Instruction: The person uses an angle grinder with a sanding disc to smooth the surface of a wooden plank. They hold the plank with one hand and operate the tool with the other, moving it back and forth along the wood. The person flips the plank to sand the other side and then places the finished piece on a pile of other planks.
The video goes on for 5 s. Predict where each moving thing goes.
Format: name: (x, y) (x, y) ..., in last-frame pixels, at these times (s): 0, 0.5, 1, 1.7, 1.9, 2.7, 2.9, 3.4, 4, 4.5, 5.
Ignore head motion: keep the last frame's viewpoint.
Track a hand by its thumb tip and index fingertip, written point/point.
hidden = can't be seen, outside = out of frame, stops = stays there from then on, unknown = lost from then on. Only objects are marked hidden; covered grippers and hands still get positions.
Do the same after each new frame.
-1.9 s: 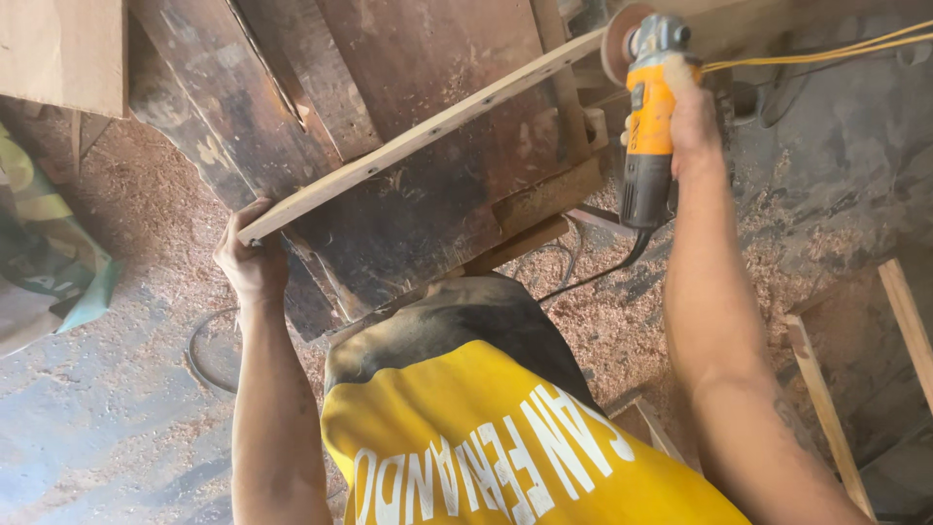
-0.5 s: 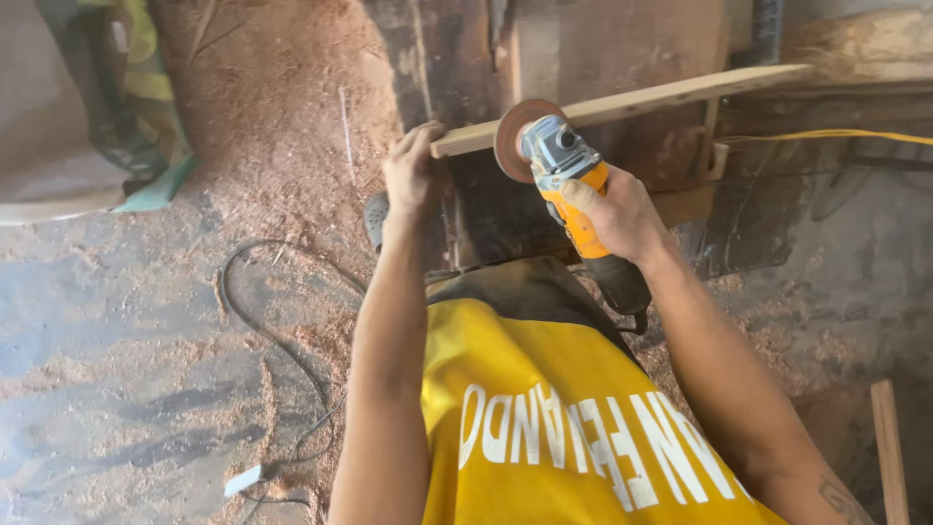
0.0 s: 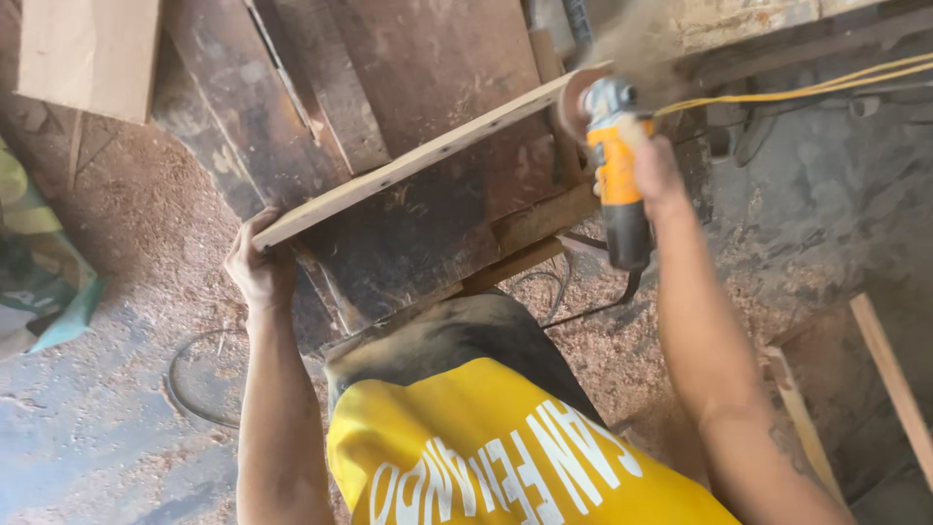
orange angle grinder with sanding disc: (617, 165) (628, 211) (556, 278) (393, 315) (372, 325) (503, 240) (562, 201) (628, 161) (476, 253) (321, 303) (379, 257)
pale wooden plank with holes along its edge: (430, 153) (454, 155) (441, 156) (404, 162) (395, 169) (410, 173) (426, 173) (442, 166) (416, 132) (393, 132) (393, 132)
left hand: (278, 218)/(274, 211) (293, 231)/(292, 224) (297, 247)/(309, 225) (295, 253)/(291, 229) (298, 252)/(290, 227) (277, 258)/(284, 236) (275, 260)/(287, 237) (291, 263)/(290, 237) (297, 234)/(285, 231) (283, 234)/(277, 229) (284, 238)/(272, 241)
right hand: (622, 117)/(598, 139) (675, 174)/(625, 176) (590, 245)/(552, 245) (373, 299)/(374, 294) (347, 313)/(349, 307) (491, 211)/(486, 221) (557, 164)/(546, 185) (651, 119)/(620, 136) (477, 225)/(459, 214) (298, 299)/(306, 278) (360, 240)/(363, 232)

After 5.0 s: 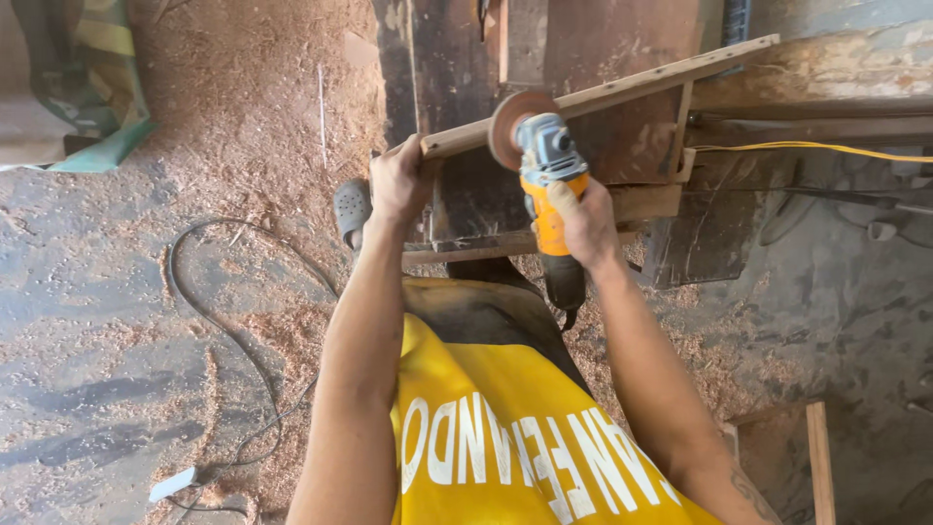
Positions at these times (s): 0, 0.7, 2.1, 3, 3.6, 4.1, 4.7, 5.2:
orange angle grinder with sanding disc: (553, 206) (789, 166) (725, 313) (732, 285) (708, 269) (651, 260) (550, 247) (517, 248)
pale wooden plank with holes along its edge: (601, 96) (588, 135) (608, 155) (580, 137) (601, 145) (608, 122) (599, 132) (599, 129)
left hand: (439, 150)/(428, 148) (429, 168)/(431, 157) (503, 215)/(482, 145) (449, 203)/(423, 135) (445, 149)/(413, 130) (446, 141)/(434, 129) (443, 157)/(457, 132) (449, 157)/(456, 130)
right hand: (557, 182)/(537, 176) (856, 138)/(786, 136) (789, 325)/(733, 285) (793, 288)/(735, 254) (776, 264)/(710, 237) (722, 243)/(647, 227) (571, 212)/(538, 218) (518, 223)/(500, 234)

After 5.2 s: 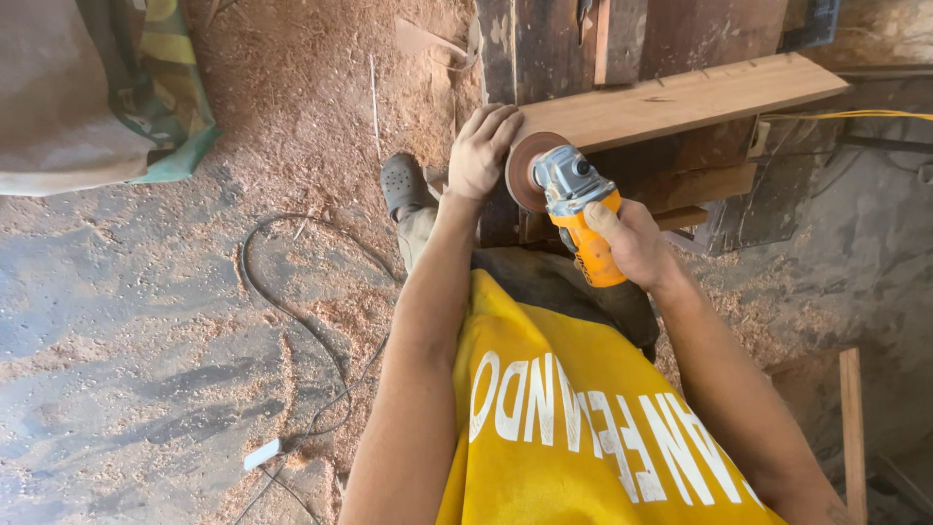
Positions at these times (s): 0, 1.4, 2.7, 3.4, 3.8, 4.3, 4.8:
orange angle grinder with sanding disc: (590, 233) (787, 231) (606, 207) (772, 184) (860, 188) (807, 226) (678, 195)
pale wooden plank with holes along its edge: (674, 105) (706, 102) (730, 98) (693, 113) (668, 124) (668, 96) (699, 92)
left hand: (510, 140)/(518, 113) (514, 131)/(523, 118) (523, 134)/(526, 120) (519, 138)/(517, 120) (507, 138)/(504, 120) (507, 154)/(496, 122) (518, 151)/(507, 116)
right hand: (594, 207)/(569, 219) (851, 207)/(791, 195) (609, 198)/(594, 176) (830, 161)/(771, 147) outside/(864, 162) (883, 216)/(808, 190) (712, 171)/(659, 160)

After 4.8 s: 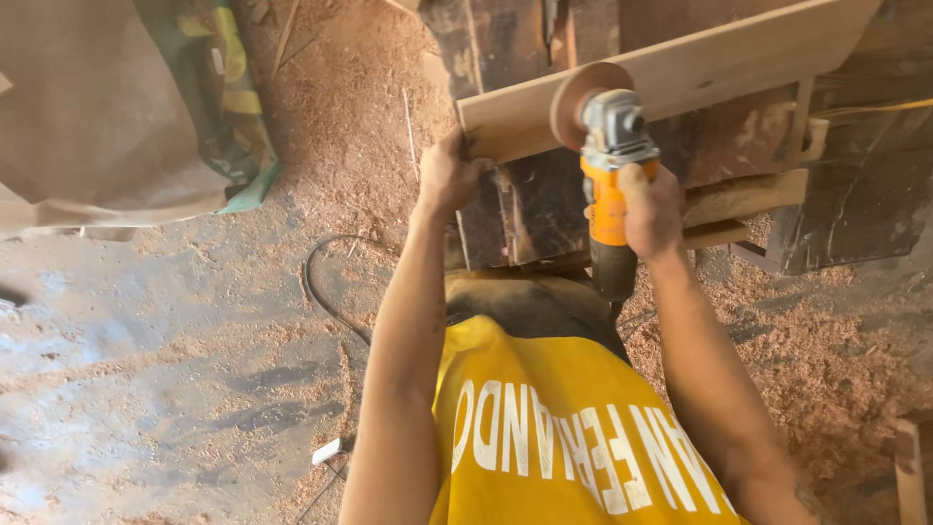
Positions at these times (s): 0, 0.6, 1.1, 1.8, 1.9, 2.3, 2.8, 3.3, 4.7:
orange angle grinder with sanding disc: (614, 191) (508, 156) (788, 105) (877, 162) (836, 196) (759, 253) (754, 270) (870, 265) (542, 304)
pale wooden plank with holes along its edge: (663, 76) (654, 71) (665, 74) (689, 92) (685, 97) (684, 98) (680, 97) (668, 133) (617, 188)
left hand: (489, 164)/(474, 133) (489, 161)/(478, 138) (490, 160)/(480, 136) (499, 150)/(492, 140) (499, 152)/(493, 145) (490, 153)/(499, 144) (491, 154)/(494, 135) (542, 175)/(526, 134) (599, 246)/(553, 245)
right hand: (632, 165)/(599, 158) (527, 140)/(518, 146) (831, 56)/(769, 78) outside/(877, 138) (920, 185)/(833, 169) (737, 241)/(738, 219) (694, 251)/(710, 223) (743, 257)/(753, 230) (642, 223)/(645, 151)

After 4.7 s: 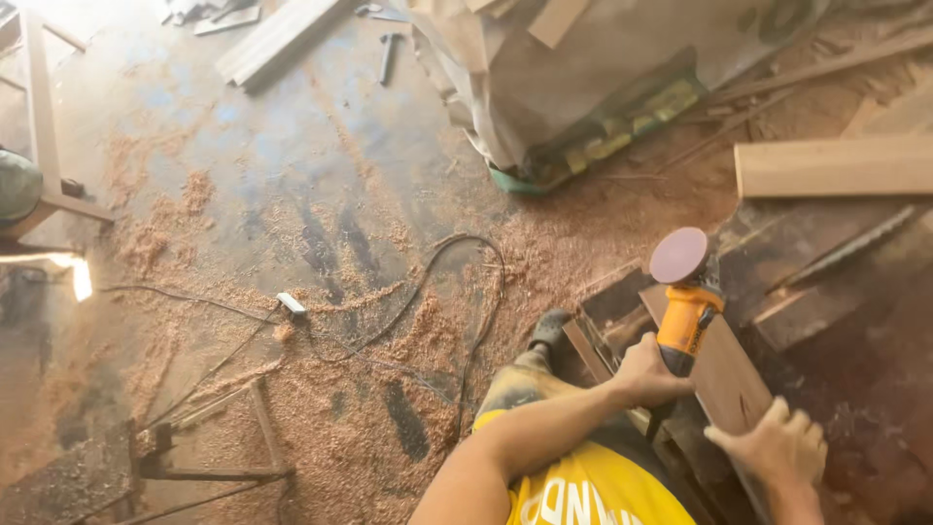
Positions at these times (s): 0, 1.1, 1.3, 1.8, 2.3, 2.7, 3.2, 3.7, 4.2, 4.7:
orange angle grinder with sanding disc: (685, 318) (703, 254) (706, 244) (672, 334) (628, 452) stops
pale wooden plank with holes along its edge: (729, 391) (777, 367) (773, 357) (676, 346) (530, 345) (449, 283) (407, 190) (463, 172) outside outside
left hand: (693, 384)/(656, 347) (688, 330)/(663, 288) (698, 326)/(668, 285) (655, 285)/(679, 314) (532, 291)/(542, 303) (490, 253)/(499, 245) (539, 263)/(542, 253) (554, 246)/(537, 250) (454, 28)/(446, 25) (600, 169)/(603, 167)
right hand: (708, 430)/(780, 401) (761, 454)/(726, 408) (757, 447)/(725, 398) (734, 420)/(691, 402) (644, 410)/(648, 398) (620, 367)/(639, 362) (565, 288)/(573, 288) (568, 268)/(566, 268) (564, 277)/(566, 277) (578, 247)/(588, 245)

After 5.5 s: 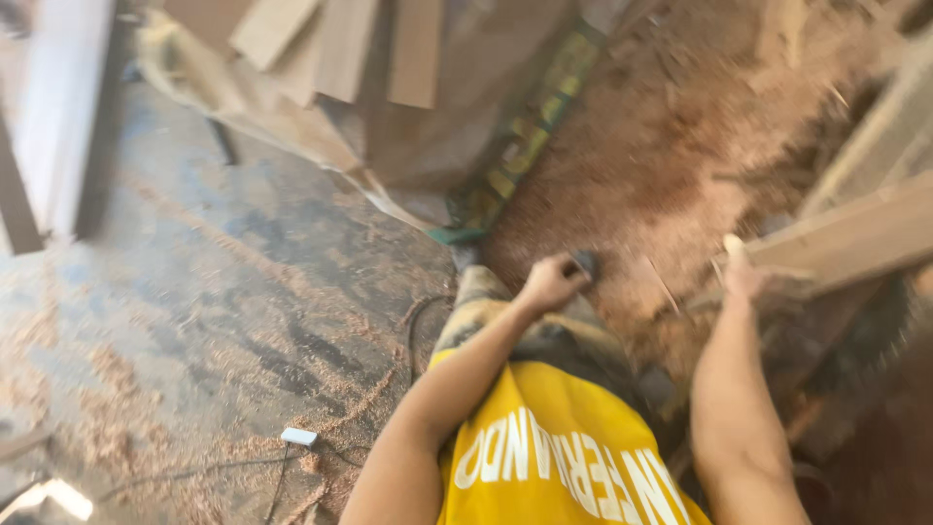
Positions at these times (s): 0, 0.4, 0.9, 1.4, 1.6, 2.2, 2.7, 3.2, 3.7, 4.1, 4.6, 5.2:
orange angle grinder with sanding disc: outside outside outside outside outside outside outside (874, 363) (923, 443) outside outside outside
light brown wooden plank: (848, 239) (826, 260) (794, 289) (856, 422) (865, 439) (903, 378) (837, 315) (778, 251) (776, 299) (784, 363) (839, 408) (839, 408)
left hand: (589, 281)/(583, 273) (604, 302)/(596, 302) (574, 324)/(566, 315) (712, 367)/(703, 355) (788, 405)/(748, 383) (777, 340)/(795, 354) (771, 347)/(779, 338) (716, 292)/(725, 285) (669, 299)/(709, 279) (699, 345)/(746, 342) outside outside/(851, 494)
right hand: (731, 243)/(811, 273) (664, 199)/(722, 214) (760, 326)/(726, 286) (770, 496)/(724, 413) (700, 501)/(706, 456) (712, 438)/(818, 458) (724, 420)/(767, 413) (743, 389)/(810, 404) (768, 432)/(787, 432) outside outside outside

